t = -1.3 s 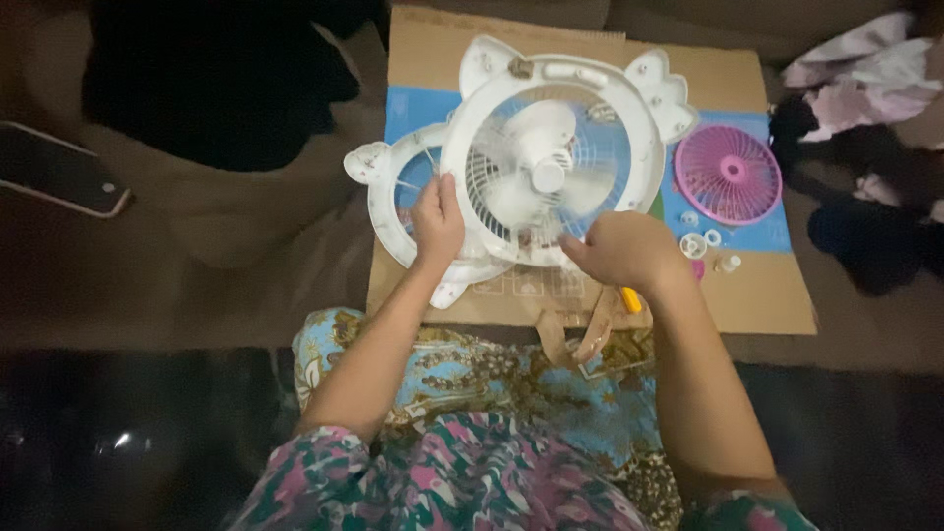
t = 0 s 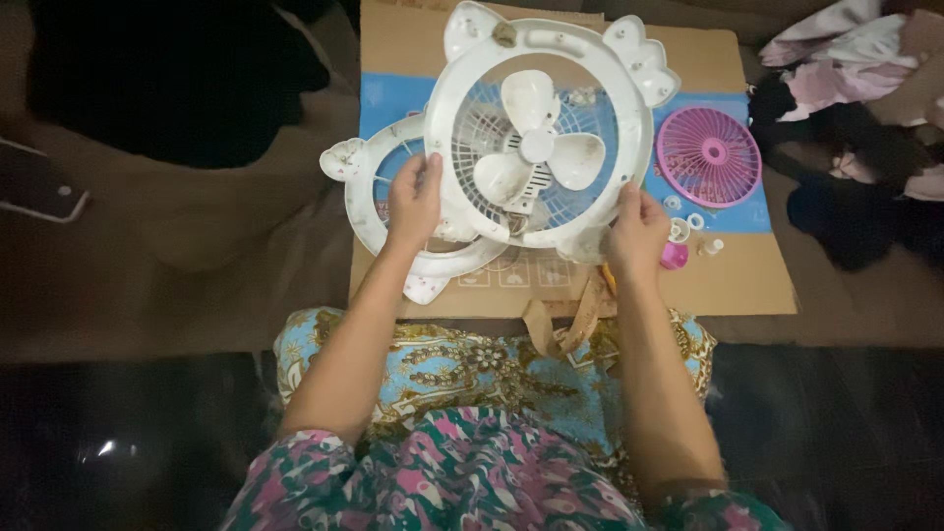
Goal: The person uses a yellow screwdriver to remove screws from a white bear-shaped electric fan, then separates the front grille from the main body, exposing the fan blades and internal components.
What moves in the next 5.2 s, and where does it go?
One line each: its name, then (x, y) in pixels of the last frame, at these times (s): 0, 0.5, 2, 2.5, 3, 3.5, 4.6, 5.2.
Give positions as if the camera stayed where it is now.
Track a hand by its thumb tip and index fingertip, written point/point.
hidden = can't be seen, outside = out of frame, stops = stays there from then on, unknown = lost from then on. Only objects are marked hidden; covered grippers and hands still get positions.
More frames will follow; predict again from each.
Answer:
white bear-shaped fan body with blades: (538, 145) (574, 114) (652, 86) (646, 108) (618, 135) (618, 136) (620, 131) (611, 135)
left hand: (436, 159)/(445, 161) (452, 173)/(453, 148) (451, 178)/(452, 168) (475, 186)/(478, 170) (503, 206)/(512, 185) (497, 210)/(507, 191) (530, 125)/(509, 150) (515, 137)/(509, 138)
right hand: (629, 185)/(611, 196) (654, 164)/(640, 171) (674, 115)/(668, 120) (727, 154)/(698, 124) (713, 185)/(688, 144) (718, 184)/(691, 146) (716, 176)/(689, 135) (709, 179)/(678, 139)

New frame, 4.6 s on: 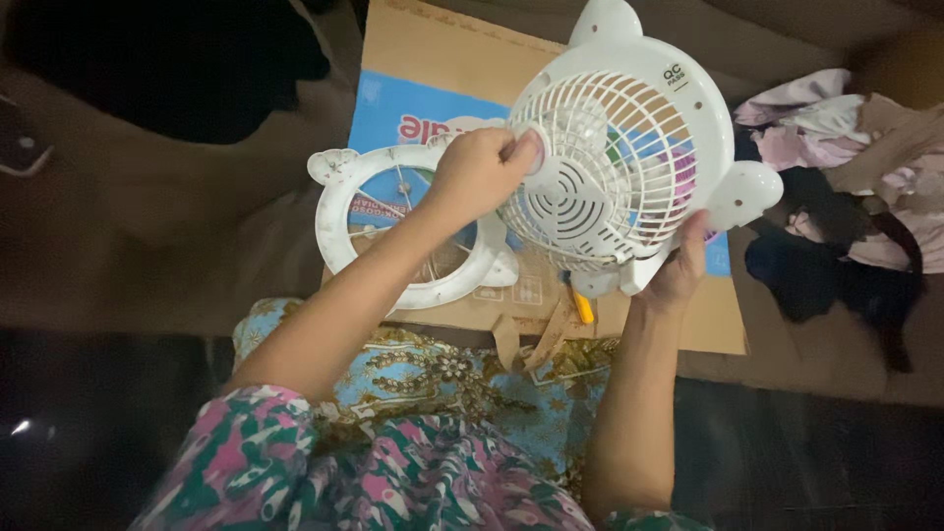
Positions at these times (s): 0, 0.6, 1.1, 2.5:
white bear-shaped fan body with blades: (619, 159) (612, 162) (618, 142) (604, 128)
left hand: (535, 141)/(510, 163) (518, 151)/(511, 151) (479, 129)/(490, 165) (355, 178)/(314, 142)
right hand: (705, 215)/(683, 173) (699, 217)/(674, 175) (706, 205)/(695, 164) (568, 198)/(574, 180)

